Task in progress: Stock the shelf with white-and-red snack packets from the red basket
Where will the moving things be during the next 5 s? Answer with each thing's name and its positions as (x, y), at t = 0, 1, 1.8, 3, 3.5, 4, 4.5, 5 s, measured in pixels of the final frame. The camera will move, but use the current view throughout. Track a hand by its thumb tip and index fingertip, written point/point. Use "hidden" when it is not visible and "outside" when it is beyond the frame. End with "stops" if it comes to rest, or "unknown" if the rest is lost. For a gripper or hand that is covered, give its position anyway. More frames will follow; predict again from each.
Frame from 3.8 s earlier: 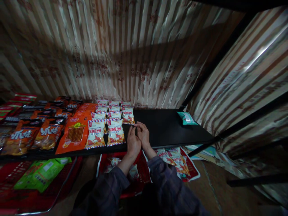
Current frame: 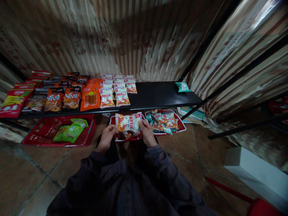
white-and-red snack packet: (129, 123) (128, 128) (126, 130) (120, 120) (119, 121) (122, 123) stops
left hand: (118, 126)/(118, 128) (119, 139)/(121, 142) (121, 121)/(122, 123) (114, 113)/(114, 113) (113, 115)/(113, 113) (118, 107)/(118, 108) stops
right hand: (138, 122)/(137, 120) (132, 116)/(130, 116) (124, 116)/(123, 116) (127, 130)/(127, 131) (131, 129)/(133, 128) (134, 130)/(136, 129) (136, 129)/(137, 129) (137, 127)/(137, 125)

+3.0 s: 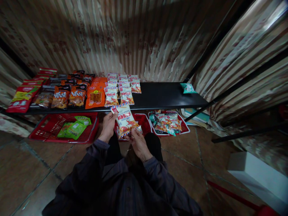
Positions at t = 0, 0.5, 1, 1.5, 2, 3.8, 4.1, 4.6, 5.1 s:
white-and-red snack packet: (125, 119) (124, 121) (127, 123) (128, 122) (128, 121) (127, 123) (129, 123) (133, 121) (133, 120)
left hand: (119, 112)/(119, 112) (119, 114)/(118, 112) (124, 106)/(123, 107) (125, 105)/(123, 107) (125, 105)/(124, 107) (127, 109)/(125, 108) (128, 109)/(126, 108) (129, 109)/(128, 109) (127, 108)/(125, 108)
right hand: (132, 129)/(131, 130) (136, 129)/(137, 128) (139, 129)/(140, 129) (140, 129)/(142, 129) (142, 127)/(142, 125) (127, 135)/(133, 119) (128, 135)/(134, 119) (141, 128)/(138, 121) (138, 128)/(138, 124)

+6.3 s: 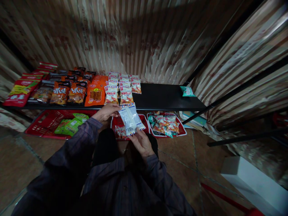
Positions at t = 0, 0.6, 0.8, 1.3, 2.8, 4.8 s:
white-and-red snack packet: (131, 119) (130, 118) (130, 117) (128, 119) (127, 119) (145, 92)
left hand: (124, 109)/(122, 110) (124, 106)/(122, 106) (124, 105)/(121, 107) (125, 107)/(123, 108) (126, 114)/(125, 110) (144, 97)/(141, 92)
right hand: (136, 129)/(135, 125) (130, 131)/(130, 133) (133, 129)/(133, 130) (138, 127)/(136, 127) (130, 133)/(128, 125) (148, 97)/(148, 95)

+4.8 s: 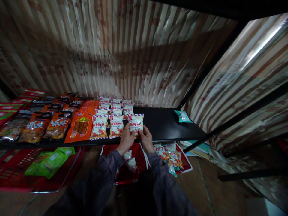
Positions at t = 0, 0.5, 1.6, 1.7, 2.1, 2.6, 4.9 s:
white-and-red snack packet: (136, 124) (133, 118) (130, 118) stops
white-and-red snack packet: (132, 164) (132, 164) (132, 164) (132, 164) (132, 164) (132, 164) (121, 164)
left hand: (135, 130)/(132, 123) (135, 125)/(132, 118) (135, 124)/(130, 120) (134, 124)/(130, 120) (135, 126)/(132, 123) (123, 158)/(127, 155) (118, 159)/(121, 162)
right hand: (140, 129)/(140, 125) (136, 122)/(136, 118) (134, 122)/(134, 119) (134, 122)/(134, 119) (133, 124)/(135, 119) (132, 150)/(129, 144) (123, 168)/(125, 161)

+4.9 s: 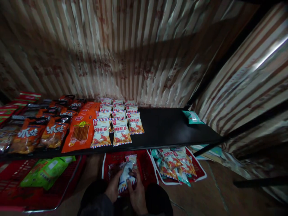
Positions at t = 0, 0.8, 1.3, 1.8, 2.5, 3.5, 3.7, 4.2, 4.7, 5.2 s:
white-and-red snack packet: (127, 175) (129, 191) (131, 179) (128, 180) (125, 185) (122, 191) (122, 190) (123, 191) (128, 181) (126, 184)
left hand: (124, 168)/(127, 171) (127, 202)/(123, 176) (115, 202)/(116, 187) (117, 200)/(114, 198) (111, 175)/(109, 175) (118, 181)/(115, 179) (117, 180)/(114, 179) (118, 181)/(116, 180) (113, 178)/(111, 173) (113, 169)/(109, 169)
right hand: (130, 180)/(131, 170) (140, 190)/(136, 180) (145, 174)/(145, 172) (143, 179)/(144, 177) outside (141, 206)/(143, 199) (142, 205)/(146, 202) (143, 209)/(148, 207) (142, 203)/(147, 203) outside/(143, 212)

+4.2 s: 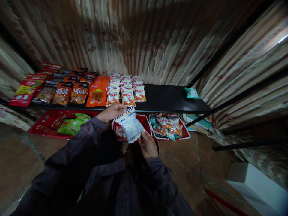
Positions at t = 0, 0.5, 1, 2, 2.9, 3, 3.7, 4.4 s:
white-and-red snack packet: (130, 125) (134, 121) (132, 122) (131, 126) (136, 119) (135, 119) (130, 114) (131, 114)
left hand: (129, 112)/(127, 113) (125, 111)/(124, 113) (125, 109)/(122, 111) (129, 113)/(126, 114) (128, 128)/(126, 127) (128, 128)/(126, 127) (125, 124)/(122, 124) (125, 128)/(126, 125)
right hand: (141, 132)/(144, 133) (141, 130)/(144, 132) (140, 133)/(141, 134) (141, 117)/(141, 117) (147, 110)/(147, 111) (146, 110)/(147, 111) (138, 120)/(142, 114) (137, 123)/(135, 117)

